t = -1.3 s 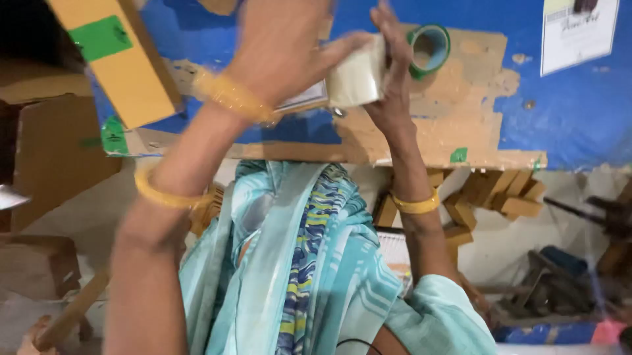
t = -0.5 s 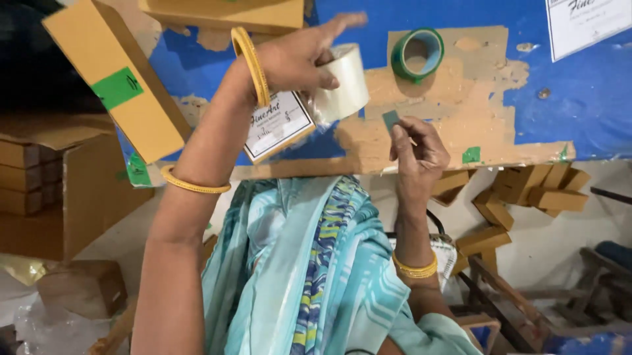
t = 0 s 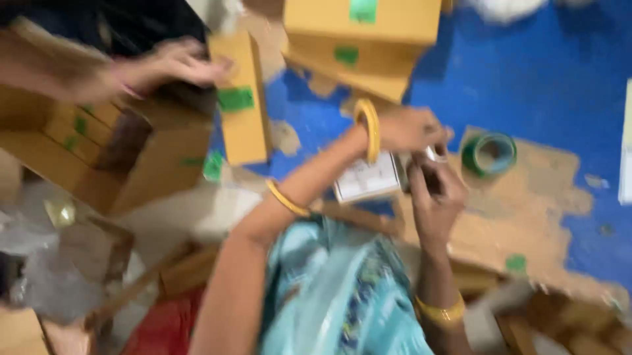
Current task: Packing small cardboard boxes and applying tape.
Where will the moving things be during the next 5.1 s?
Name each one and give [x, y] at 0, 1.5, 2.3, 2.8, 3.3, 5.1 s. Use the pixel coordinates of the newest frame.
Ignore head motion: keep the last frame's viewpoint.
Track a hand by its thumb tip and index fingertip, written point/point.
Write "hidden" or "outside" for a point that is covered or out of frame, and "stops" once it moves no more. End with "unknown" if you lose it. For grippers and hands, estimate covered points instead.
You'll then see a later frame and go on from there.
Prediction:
clear tape roll: [427, 153] [244, 96] [306, 156] [338, 229] [416, 303] [419, 177]
small labelled cardboard box: [367, 178] [289, 195] [252, 107] [252, 107] hidden hidden
small labelled cardboard box: [348, 64] [348, 64] [343, 91] [386, 169] [367, 186] [367, 186]
left hand: [450, 141]/[439, 156] [185, 138]/[216, 111] [300, 156]/[282, 104] [334, 233]/[340, 179] [366, 300]/[432, 241] [444, 171]/[434, 136]
right hand: [417, 173]/[417, 166] [318, 181]/[318, 154] [373, 127]/[354, 45] [368, 192]/[390, 161] [450, 306]/[508, 222] [417, 193]/[455, 150]

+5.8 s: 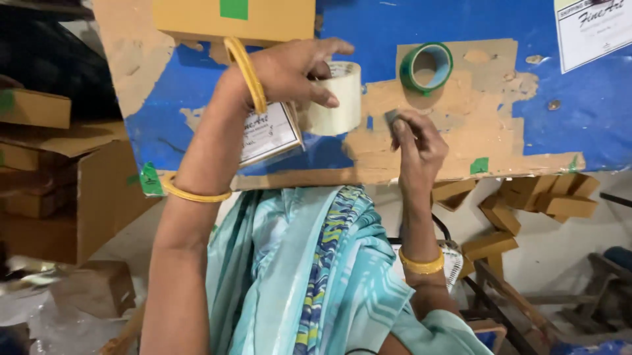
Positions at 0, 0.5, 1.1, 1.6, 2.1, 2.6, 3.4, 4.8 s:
clear tape roll: [333, 99] [347, 101] [327, 44] [280, 5] [11, 129] [101, 172] [270, 153] [414, 262]
small cutting blade: [392, 118] [370, 128] [341, 141] hidden hidden hidden hidden hidden
small labelled cardboard box: [270, 136] [270, 136] [270, 136] [270, 148] [209, 146] [135, 124] stops
small labelled cardboard box: [234, 18] [234, 18] [234, 18] [234, 18] [234, 18] [234, 18] [277, 45] [322, 129]
left hand: [336, 110]/[356, 66] [341, 98]/[352, 103] [305, 45]/[326, 34] [232, 7]/outside [12, 177]/outside [94, 203]/[85, 187] [258, 154]/[228, 119] [351, 280]/[367, 214]
right hand: [390, 125]/[392, 115] [329, 119]/[330, 112] [335, 154]/[339, 129] [253, 193]/[243, 115] [208, 178]/[173, 177] [198, 54]/[171, 1] [270, 90]/[240, 28] [438, 223]/[475, 191]

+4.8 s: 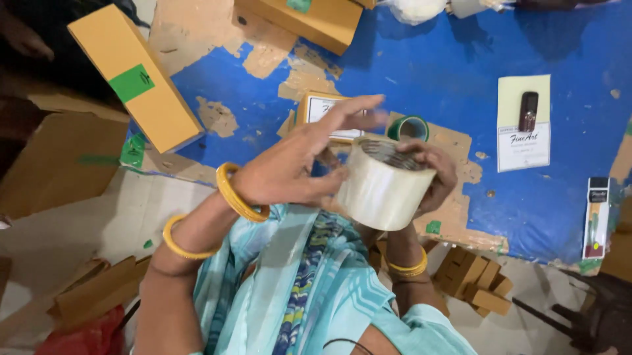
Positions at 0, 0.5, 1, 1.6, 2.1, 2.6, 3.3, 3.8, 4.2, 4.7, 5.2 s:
clear tape roll: [385, 184] [342, 148] [354, 122] [333, 117] [342, 112] [374, 116] [377, 111] [370, 92] [370, 16] [352, 8] [84, 28]
small cutting blade: hidden hidden hidden hidden hidden hidden [384, 126] [353, 148] hidden hidden hidden
small labelled cardboard box: [331, 118] [331, 118] [299, 112] [284, 112] [303, 98] [342, 110] [342, 110] [342, 110] [322, 111] [324, 120] [236, 55]
left hand: [342, 179]/[379, 108] [292, 122]/[293, 116] [262, 82]/[257, 85] [244, 81]/[247, 110] [279, 69]/[285, 41] [379, 125]/[371, 101] [384, 101]/[394, 107] [377, 75]/[390, 84] outside [330, 2]/outside [55, 75]/[78, 66]
right hand: [401, 172]/[429, 151] [368, 155]/[400, 144] [359, 126]/[344, 103] [342, 130]/[324, 102] [337, 117]/[333, 96] [344, 158]/[352, 136] [394, 138]/[396, 128] [360, 157]/[359, 147] [308, 136]/[330, 77] [310, 148]/[326, 82] [208, 129]/[182, 99]

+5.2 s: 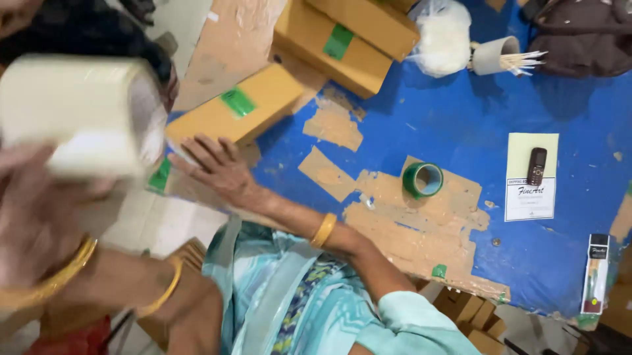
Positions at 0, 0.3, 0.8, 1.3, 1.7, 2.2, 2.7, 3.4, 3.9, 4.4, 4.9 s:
clear tape roll: [84, 116] [98, 144] [174, 149] [311, 206] [304, 247] [407, 275] [363, 263] [390, 224] [365, 198] [341, 176] [355, 181]
small labelled cardboard box: [235, 108] [201, 115] stops
small labelled cardboard box: [333, 51] [333, 51] [372, 89] [356, 173] [339, 183] [328, 190] [328, 190] [312, 202] [317, 188] [310, 189] [310, 189]
left hand: [54, 166]/[77, 153] [60, 185]/[69, 172] [145, 166]/[159, 150] [309, 204]/[318, 157] [294, 241]/[315, 200] [365, 280]/[419, 217] [325, 247]/[328, 233] [283, 199]/[281, 192] [288, 166]/[285, 178] [360, 169]/[336, 144] [351, 189]/[360, 169]
right hand: [207, 182]/[181, 161] [252, 48]/[255, 14] [313, 108]/[317, 55] [362, 216]/[379, 162] [334, 210]/[355, 161] [403, 259]/[435, 235] [374, 253]/[407, 254] [386, 230]/[412, 216] [360, 198]/[379, 183] [342, 199]/[357, 158] [374, 204]/[376, 197]

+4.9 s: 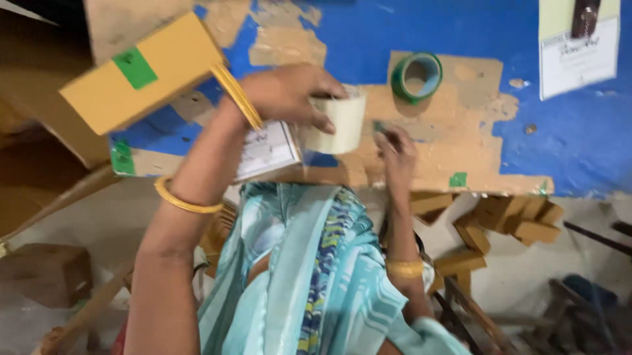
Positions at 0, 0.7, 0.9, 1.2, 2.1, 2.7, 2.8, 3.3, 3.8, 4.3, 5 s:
clear tape roll: [334, 120] [321, 96] [307, 32] [277, 27] outside [205, 196] [241, 183] [320, 181] [283, 165] [351, 202] [345, 170]
small cutting blade: [379, 129] [336, 146] hidden hidden hidden hidden hidden hidden hidden hidden hidden
small labelled cardboard box: [269, 151] [269, 151] [269, 151] [234, 161] [147, 152] [83, 137] [83, 137] [83, 137] [83, 137] hidden hidden
small labelled cardboard box: outside outside outside outside outside outside outside [337, 129] [315, 80] [269, 103] [269, 103]
left hand: [329, 132]/[340, 102] [319, 89]/[339, 81] [286, 31]/[303, 15] [242, 24]/[255, 3] outside [190, 227]/[192, 204] [221, 209]/[215, 171] [317, 169]/[311, 110] [278, 166]/[269, 115] [294, 242]/[318, 176] [253, 121]/[251, 118]
right hand: [379, 138]/[381, 130] [343, 155]/[340, 146] [294, 183]/[311, 118] [259, 186]/[263, 119] [217, 189]/[192, 170] outside outside [374, 132]/[371, 89] [319, 123]/[320, 89] [391, 147]/[398, 101] [369, 174]/[413, 146]

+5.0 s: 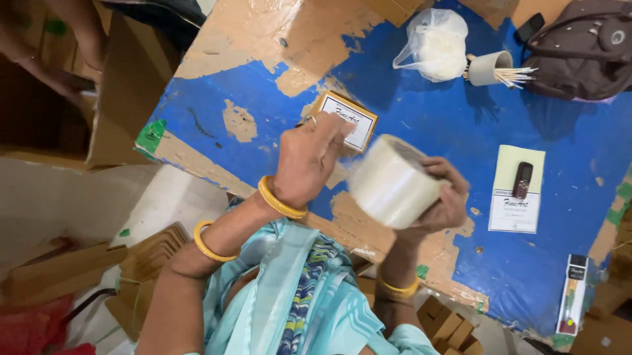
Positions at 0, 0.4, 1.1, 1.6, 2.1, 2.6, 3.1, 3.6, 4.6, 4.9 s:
clear tape roll: [393, 182] [384, 161] [373, 151] [366, 144] [376, 138] [379, 105] [373, 70] [345, 58] [279, 140] [318, 136]
small cutting blade: hidden hidden hidden [369, 176] [361, 172] [351, 168] hidden hidden hidden hidden
small labelled cardboard box: [346, 122] [332, 132] [323, 136] [323, 136] [323, 136] [323, 136] [327, 146] [309, 146] [251, 59] [251, 59]
left hand: [342, 129]/[341, 127] [311, 103]/[301, 112] unknown
right hand: [408, 190]/[444, 180] [386, 174]/[385, 144] [371, 165]/[399, 127] [365, 185]/[371, 177] [380, 145]/[386, 136] [356, 176]/[361, 168] [306, 171]/[334, 117] [290, 169]/[318, 123] outside outside

